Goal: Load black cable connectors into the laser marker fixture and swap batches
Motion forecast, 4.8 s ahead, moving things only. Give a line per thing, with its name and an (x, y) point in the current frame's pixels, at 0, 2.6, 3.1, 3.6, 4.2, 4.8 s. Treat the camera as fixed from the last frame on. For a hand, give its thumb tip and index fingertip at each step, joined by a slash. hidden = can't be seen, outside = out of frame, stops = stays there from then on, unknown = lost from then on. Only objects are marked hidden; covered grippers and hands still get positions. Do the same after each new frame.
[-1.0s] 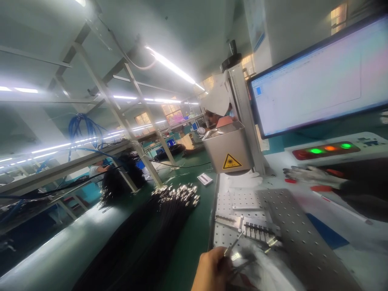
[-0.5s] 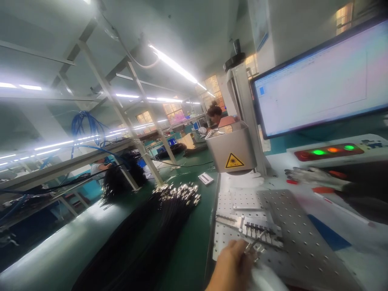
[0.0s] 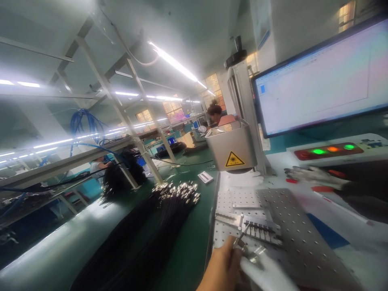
bunch of black cables with metal connectors: (241, 247) (236, 258) (235, 259) (230, 259) (231, 257) (230, 234)
left hand: (243, 248)/(246, 252) (245, 250)/(244, 256) (238, 252)/(237, 260) (229, 259)/(234, 253) (239, 254)/(238, 264) (239, 233)/(234, 241)
right hand: (241, 251)/(240, 249) (243, 226)/(243, 232) (244, 230)/(244, 236) (245, 228)/(244, 235) (241, 229)/(239, 229) (274, 248)/(269, 237)

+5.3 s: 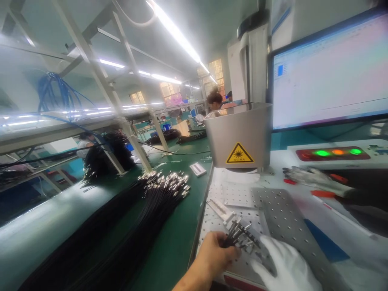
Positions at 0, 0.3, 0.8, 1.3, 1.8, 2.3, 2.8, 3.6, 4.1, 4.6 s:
bunch of black cables with metal connectors: (231, 239) (237, 237) (242, 241) (243, 241) (244, 242) (235, 235) (237, 234) (240, 235) (239, 235) (233, 242)
left hand: (237, 251)/(232, 249) (242, 249)/(238, 250) (243, 254)/(240, 255) (243, 256)/(240, 256) (248, 255)/(243, 256) (245, 246)/(237, 249) (239, 248)/(236, 241) (241, 246)/(238, 240) (243, 246)/(238, 242) unknown
right hand: (257, 253)/(262, 238) (264, 260)/(262, 248) (275, 260)/(255, 247) (266, 250)/(256, 244) (263, 246)/(256, 243) (264, 241)/(257, 239) (270, 254)/(255, 245) (270, 254)/(252, 244) (268, 252)/(249, 243) (266, 250)/(250, 242)

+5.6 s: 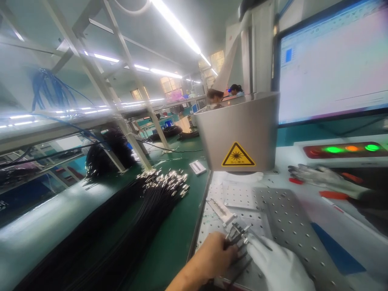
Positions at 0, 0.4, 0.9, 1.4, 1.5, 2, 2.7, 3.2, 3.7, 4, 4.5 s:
bunch of black cables with metal connectors: (234, 247) (236, 247) (235, 246) (237, 239) (236, 238) (237, 242) (228, 246) (229, 244) (231, 244) stops
left hand: (236, 250)/(229, 257) (240, 255)/(236, 257) (237, 250)/(232, 255) (235, 245)/(231, 251) (235, 245)/(232, 251) (237, 244)/(235, 253) (226, 238)/(222, 243) (227, 238)/(222, 243) (229, 241)/(224, 245) (229, 242)/(223, 247) (232, 242)/(225, 249)
right hand: (274, 256)/(248, 245) (271, 256)/(247, 245) (271, 254)/(248, 240) (252, 238)/(250, 233) (253, 239)/(249, 233) (254, 241)/(246, 237) (250, 237)/(249, 230) (252, 236)/(249, 231) (254, 243)/(242, 239) (260, 250)/(241, 235) (257, 244)/(242, 235)

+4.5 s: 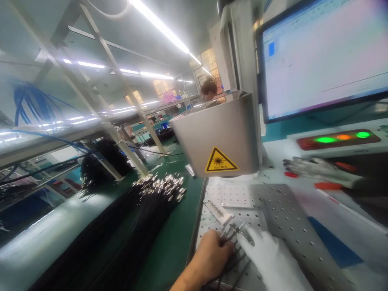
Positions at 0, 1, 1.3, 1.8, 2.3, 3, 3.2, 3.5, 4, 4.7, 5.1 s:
bunch of black cables with metal connectors: (232, 249) (235, 255) (234, 247) (231, 244) (232, 252) (228, 254) (228, 255) (229, 255) (229, 254) (237, 256) (230, 250)
left hand: (230, 246)/(222, 254) (231, 243)/(232, 255) (231, 248)/(227, 253) (230, 242)/(231, 252) (229, 244)/(228, 254) (218, 242)/(213, 253) (218, 245)/(212, 255) (220, 247)/(215, 254) (219, 245)/(215, 252) (226, 240)/(228, 249) (217, 242)/(213, 246)
right hand: (256, 245)/(241, 236) (247, 238)/(243, 234) (245, 233)/(244, 231) (244, 234)/(242, 228) (244, 234)/(243, 230) (248, 232)/(245, 230) (248, 234)/(245, 230) (257, 243)/(238, 239) (241, 228)/(240, 224) (242, 231)/(237, 223) (239, 229)/(236, 223)

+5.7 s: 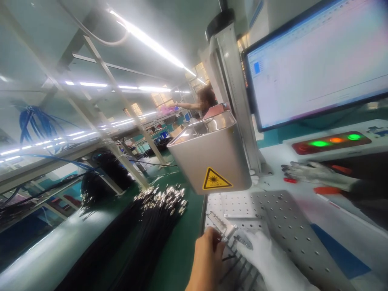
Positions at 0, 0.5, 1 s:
left hand: (220, 243)/(223, 242) (222, 242)/(225, 246) (224, 256)/(228, 254)

